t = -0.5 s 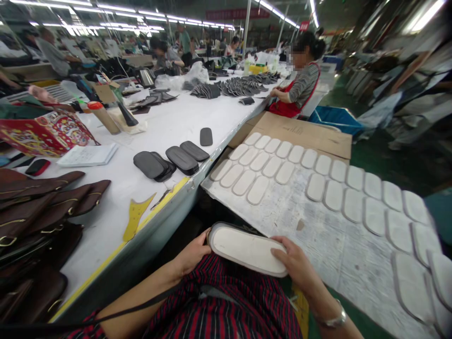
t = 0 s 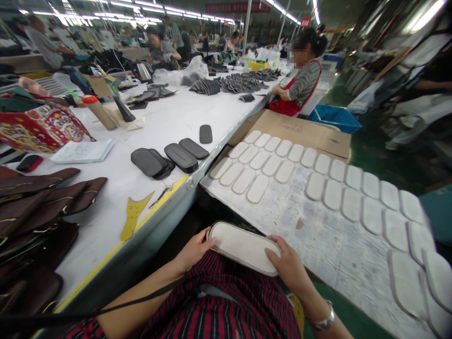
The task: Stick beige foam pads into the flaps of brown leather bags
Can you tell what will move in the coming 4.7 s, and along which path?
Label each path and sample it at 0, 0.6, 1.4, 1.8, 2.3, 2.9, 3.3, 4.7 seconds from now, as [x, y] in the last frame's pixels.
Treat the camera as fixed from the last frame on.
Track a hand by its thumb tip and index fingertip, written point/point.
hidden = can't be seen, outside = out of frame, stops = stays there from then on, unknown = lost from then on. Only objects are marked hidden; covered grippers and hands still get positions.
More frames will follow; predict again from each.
brown leather bag on oval form: [244, 252] [243, 250] [241, 245] [242, 249] [239, 243] [240, 244] [243, 247] [244, 246]
left hand: [216, 240]/[220, 228] [216, 237]/[217, 223] [257, 292]/[277, 263] [259, 295]/[277, 267] [256, 293]/[274, 261] [254, 294]/[262, 255] [212, 226]/[210, 230] [242, 238]/[258, 221]
right hand: [271, 249]/[266, 240] [269, 247]/[266, 237] [312, 256]/[307, 255] [288, 258]/[286, 266] [281, 256]/[281, 261] [275, 254]/[282, 259] [277, 254]/[281, 262] [276, 229]/[266, 234]

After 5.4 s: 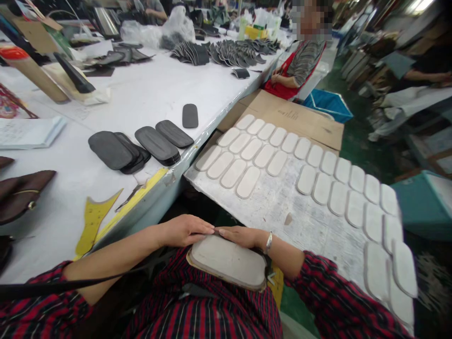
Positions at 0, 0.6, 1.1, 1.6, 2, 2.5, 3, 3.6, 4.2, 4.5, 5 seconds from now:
beige oval foam pad: [229, 261] [230, 258] [236, 260] [229, 259] [226, 262] [228, 256] [222, 259] [224, 258] [221, 254] stops
brown leather bag on oval form: [227, 265] [229, 262] [236, 264] [229, 263] [226, 265] [227, 260] [221, 267] [224, 263] [221, 260] stops
left hand: [204, 238]/[218, 235] [210, 243]/[220, 234] [227, 260]/[238, 240] [227, 299]/[236, 280] [233, 293]/[236, 282] [236, 277]/[234, 277] [196, 280]/[202, 261] [200, 280]/[204, 261] [203, 260]/[206, 254] [200, 263]/[184, 218] [207, 266]/[199, 229]
right hand: [221, 232]/[210, 231] [232, 234]/[222, 233] [236, 239]/[228, 234] [256, 307]/[249, 293] [259, 297]/[256, 299] [257, 284]/[253, 272] [227, 290]/[226, 278] [218, 281]/[214, 279] [220, 266]/[222, 252] [236, 285]/[246, 232] [222, 279]/[225, 229]

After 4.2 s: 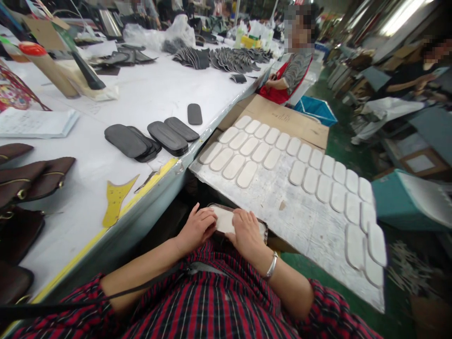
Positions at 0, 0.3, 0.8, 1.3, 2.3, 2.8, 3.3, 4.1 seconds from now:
beige oval foam pad: [230, 222] [232, 223] [230, 223] [233, 230] [259, 243] [233, 223] stops
brown leather bag on oval form: [230, 227] [231, 228] [230, 227] [232, 236] [232, 229] [232, 225] [233, 224] [235, 227]
yellow plastic scraper: [116, 201] [116, 201] [116, 201] [116, 201] [266, 209] [273, 243] [270, 238] [271, 247]
left hand: [216, 227]/[218, 223] [213, 229]/[199, 195] [219, 232]/[210, 206] [203, 239]/[200, 207] [251, 249]/[274, 228] [255, 253]/[263, 220] [255, 251]/[264, 215] [253, 253]/[262, 215]
right hand: [230, 231]/[231, 221] [243, 246]/[249, 207] [231, 243]/[231, 207] [232, 247]/[226, 208] [285, 213]/[274, 212] [275, 234]/[277, 243] [272, 217]/[271, 227] [275, 231]/[274, 240]

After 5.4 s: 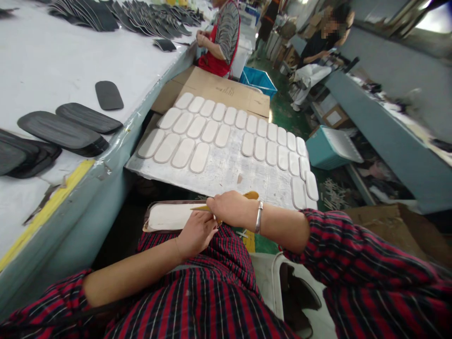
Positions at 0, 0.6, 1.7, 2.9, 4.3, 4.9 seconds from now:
beige oval foam pad: [180, 217] [181, 214] [181, 215] [184, 219] [186, 224] [183, 217]
brown leather bag on oval form: [180, 218] [181, 216] [181, 217] [184, 218] [186, 226] [183, 220]
yellow plastic scraper: [225, 202] [228, 205] [234, 223] [231, 213] [167, 198] [194, 200]
left hand: [216, 229]/[217, 227] [217, 237]/[209, 201] [218, 241]/[219, 197] [178, 203]/[179, 184] [144, 213]/[158, 211] [150, 203]/[165, 203]
right hand: [215, 212]/[214, 210] [225, 210]/[222, 199] [222, 223]/[223, 220] [222, 203]/[228, 205] [145, 209]/[158, 205] [170, 200]/[184, 201]

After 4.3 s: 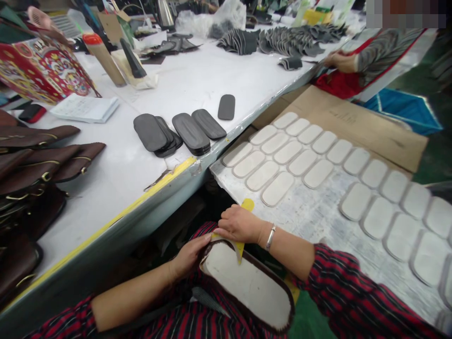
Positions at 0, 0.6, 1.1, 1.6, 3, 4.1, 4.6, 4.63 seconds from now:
beige oval foam pad: [246, 283] [247, 266] [248, 261] [249, 264] [236, 247] stops
brown leather bag on oval form: [245, 286] [246, 271] [246, 266] [247, 267] [235, 249] stops
yellow plastic scraper: [237, 231] [267, 257] outside [185, 293] outside hidden outside outside
left hand: [212, 237]/[222, 237] [223, 233]/[233, 237] [207, 224]/[230, 232] [203, 221]/[229, 229] [281, 336]/[293, 275] [285, 328]/[297, 280] [298, 314]/[296, 272] [297, 314]/[296, 274]
right hand: [215, 233]/[224, 231] [242, 241]/[252, 245] [218, 324]/[222, 303] [193, 277]/[192, 277] outside unknown

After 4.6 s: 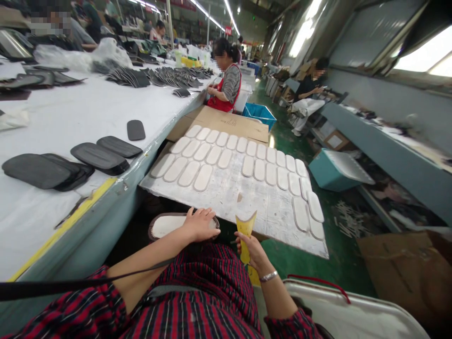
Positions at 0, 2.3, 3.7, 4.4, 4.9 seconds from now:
beige oval foam pad: [182, 226] [196, 227] hidden hidden hidden
brown leather bag on oval form: [182, 228] [196, 228] hidden hidden hidden
yellow plastic scraper: [245, 234] hidden [232, 208] stops

